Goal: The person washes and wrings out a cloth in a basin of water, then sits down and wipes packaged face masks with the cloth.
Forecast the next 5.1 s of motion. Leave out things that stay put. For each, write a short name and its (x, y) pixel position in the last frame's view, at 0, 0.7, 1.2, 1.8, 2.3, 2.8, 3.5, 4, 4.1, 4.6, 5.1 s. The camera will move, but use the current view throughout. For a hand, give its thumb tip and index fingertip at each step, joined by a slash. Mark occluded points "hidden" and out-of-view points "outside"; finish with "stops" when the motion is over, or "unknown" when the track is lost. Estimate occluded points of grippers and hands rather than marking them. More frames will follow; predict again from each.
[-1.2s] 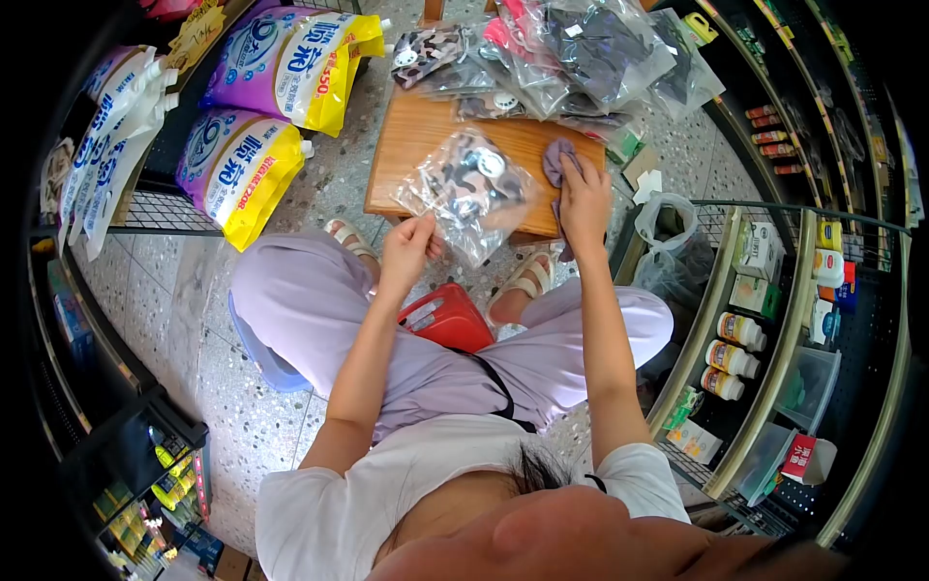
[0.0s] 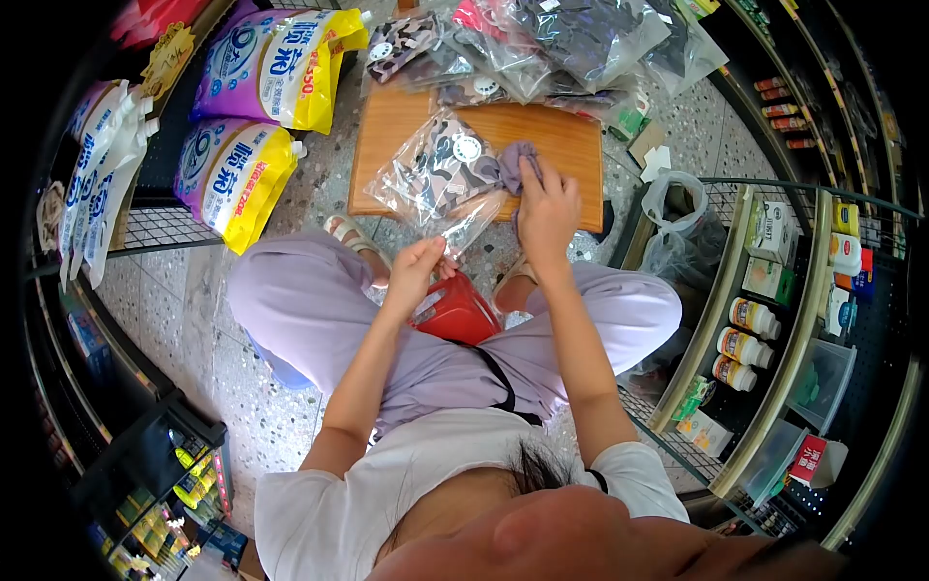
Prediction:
camouflage face mask in clear packet: (440, 180) (454, 184) (445, 179) (452, 178) (471, 179) (451, 193) (452, 188) (441, 195) (441, 196) (446, 189) (455, 167)
purple-grey cloth: (515, 167) (566, 157) (567, 156) (434, 210) (378, 182) (379, 131) (409, 172) (453, 127) (463, 128) (551, 158) (420, 226)
left hand: (437, 238)/(451, 259) (412, 228)/(415, 197) (397, 210)/(410, 212) (423, 220)/(430, 220) (420, 226)/(427, 218) (419, 226)/(426, 217) (413, 218)/(425, 228) (412, 219)/(426, 223) (413, 220)/(427, 224) (406, 209)/(426, 216) (424, 219)/(433, 207)
right hand: (528, 190)/(524, 163) (572, 174)/(573, 150) (572, 173)/(573, 151) (466, 228)/(443, 204) (402, 195)/(381, 174) (396, 141)/(381, 122) (430, 188)/(415, 165) (473, 144)/(463, 121) (482, 144)/(471, 122) (563, 174)/(559, 149) (446, 247)/(430, 220)

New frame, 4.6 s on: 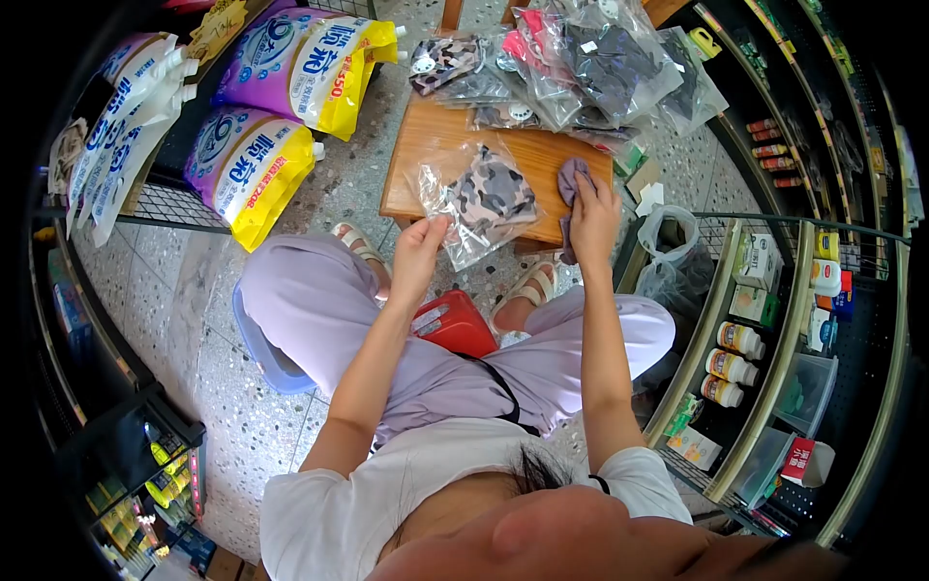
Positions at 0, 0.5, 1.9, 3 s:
camouflage face mask in clear packet: (480, 200) (489, 182) (576, 206) hidden
purple-grey cloth: (572, 183) (457, 230) (608, 229) hidden
left hand: (441, 215)/(458, 224) (456, 226)/(464, 216) (534, 239)/(538, 220) (662, 237)/(657, 217)
right hand: (581, 198)/(580, 175) (478, 253)/(469, 225) (601, 249)/(605, 227) (582, 273)/(590, 253)

